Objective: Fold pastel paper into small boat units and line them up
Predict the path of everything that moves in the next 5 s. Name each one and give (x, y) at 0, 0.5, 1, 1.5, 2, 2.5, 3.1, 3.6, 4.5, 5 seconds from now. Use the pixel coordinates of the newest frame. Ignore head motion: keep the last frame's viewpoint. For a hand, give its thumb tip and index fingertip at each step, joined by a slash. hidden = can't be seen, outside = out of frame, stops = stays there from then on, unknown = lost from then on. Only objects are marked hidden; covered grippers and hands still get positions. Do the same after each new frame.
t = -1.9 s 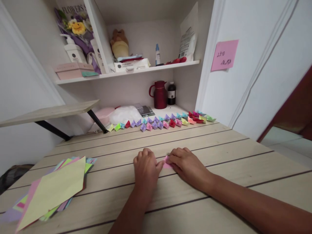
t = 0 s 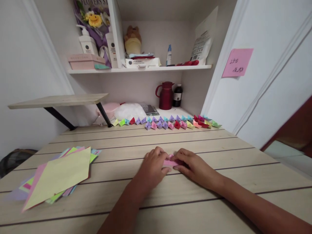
pink folded paper: (169, 163) (170, 160) (166, 152) (159, 156) (159, 149) (167, 148) (167, 149) (171, 149) (168, 165) (169, 166)
left hand: (169, 170)/(171, 162) (169, 159)/(171, 164) (160, 151)/(158, 143) (155, 146)/(157, 146) (154, 148)/(155, 146) (166, 149)/(163, 149) (165, 148)/(166, 151) (166, 150)/(167, 153) (166, 163)/(164, 159) (165, 171)/(167, 167)
right hand: (176, 167)/(172, 162) (173, 164)/(171, 162) (170, 153)/(171, 157) (165, 159)/(163, 156) (164, 150)/(164, 154) (168, 141)/(168, 149) (175, 141)/(169, 138) (171, 151)/(168, 149) (167, 162)/(168, 160) (176, 168)/(168, 160)

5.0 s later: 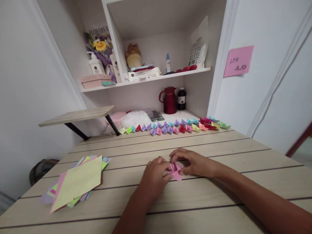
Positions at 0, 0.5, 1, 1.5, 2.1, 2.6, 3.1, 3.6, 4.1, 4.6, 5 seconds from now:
pink folded paper: (175, 172) (176, 174) (175, 174) (175, 174) (175, 174) (176, 175) (180, 179) (176, 172) (171, 153) (173, 151) (173, 150)
left hand: (172, 178)/(173, 173) (172, 179)/(174, 177) (170, 177)/(177, 173) (174, 181)/(177, 171) (169, 172)/(169, 168) (174, 175)/(172, 168) (176, 175)/(172, 173) (174, 170)/(174, 172) (170, 155)/(168, 158) (171, 154)/(175, 160) (172, 154)/(173, 156)
right hand: (182, 174)/(174, 166) (182, 173)/(178, 171) (188, 178)/(179, 180) (181, 172)/(178, 172) (176, 169)/(175, 165) (177, 170)/(174, 170) (177, 174)/(172, 168) (175, 166)/(174, 163) (173, 162)/(171, 156) (174, 155)/(175, 162) (174, 157)/(174, 156)

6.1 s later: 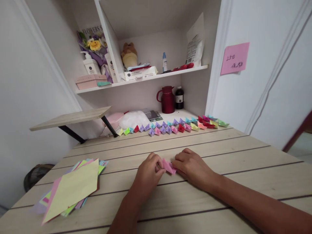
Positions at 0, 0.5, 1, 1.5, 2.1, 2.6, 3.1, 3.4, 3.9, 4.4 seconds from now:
pink folded paper: (167, 166) (171, 173) (170, 175) (169, 170) (172, 178) (171, 177) (171, 175) (169, 175) stops
left hand: (161, 171)/(162, 169) (166, 177)/(175, 172) (167, 179)/(173, 171) (167, 172)/(170, 169) (162, 176)/(166, 175) (162, 190)/(174, 187) (164, 181)/(167, 174) (165, 182)/(168, 173) (161, 178)/(173, 176) (165, 184)/(171, 180)
right hand: (174, 166)/(177, 171) (178, 171)/(171, 170) (177, 174)/(173, 176) (178, 173)/(175, 176) (180, 175)/(175, 178) (181, 177)/(177, 181) (182, 177)/(174, 174) (180, 177)/(171, 178) (179, 181)/(167, 174) (179, 182)/(172, 181)

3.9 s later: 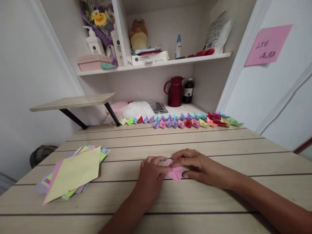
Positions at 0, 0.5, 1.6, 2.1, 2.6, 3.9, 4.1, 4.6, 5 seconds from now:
left hand: (164, 172)/(177, 171) (168, 178)/(175, 175) (165, 169)/(169, 175) (169, 175)/(169, 174) (169, 182)/(169, 173) (166, 179)/(169, 168) (164, 178)/(168, 163) (166, 177)/(172, 172) (165, 176)/(171, 174)
right hand: (184, 177)/(172, 169) (184, 178)/(176, 176) (181, 176)/(169, 168) (175, 177)/(167, 165) (174, 170)/(176, 172) (175, 175)/(176, 179) (175, 175)/(177, 179) (174, 173)/(174, 174) (174, 164)/(178, 167)

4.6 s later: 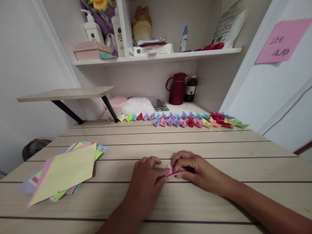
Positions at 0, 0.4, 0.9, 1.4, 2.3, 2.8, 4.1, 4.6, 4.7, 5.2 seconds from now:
pink folded paper: (171, 172) (172, 172) (170, 169) (170, 167) (167, 169) (168, 169) (167, 173) (170, 162) (173, 157) (177, 151)
left hand: (166, 179)/(173, 174) (166, 178)/(172, 175) (164, 179)/(173, 163) (165, 178)/(172, 167) (161, 182)/(167, 169) (159, 184)/(167, 170) (163, 171)/(165, 174) (167, 155)/(164, 158) (170, 149)/(168, 152) (178, 164)/(175, 145)
right hand: (176, 175)/(176, 176) (176, 165)/(180, 169) (174, 165)/(178, 167) (180, 161)/(175, 161) (176, 174)/(172, 177) (172, 167)/(178, 171) (169, 171)/(171, 168) (171, 159)/(179, 167) (176, 153)/(182, 164) (181, 148)/(177, 158)

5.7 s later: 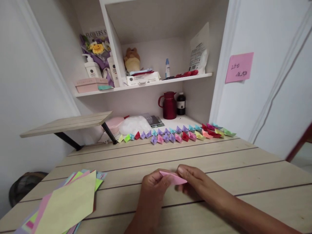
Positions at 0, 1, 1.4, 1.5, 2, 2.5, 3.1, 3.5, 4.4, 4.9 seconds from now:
pink folded paper: (174, 178) (172, 169) (172, 171) (173, 172) (177, 177) (176, 178) (174, 177) (176, 177) (180, 184) (177, 181)
left hand: (175, 176)/(177, 176) (169, 171)/(168, 173) (167, 173)/(169, 177) (167, 173)/(169, 180) (168, 171)/(172, 181) (173, 175)/(172, 184) (171, 174)/(174, 184) (173, 175)/(177, 183) (173, 176)/(181, 180) (173, 178)/(177, 182)
right hand: (178, 169)/(179, 185) (172, 175)/(178, 186) (171, 178)/(176, 189) (171, 180)/(176, 189) (174, 174)/(177, 185) (175, 175)/(176, 188) (181, 174)/(170, 164) (177, 176)/(170, 171) (177, 180)/(179, 185) (175, 180)/(172, 172)

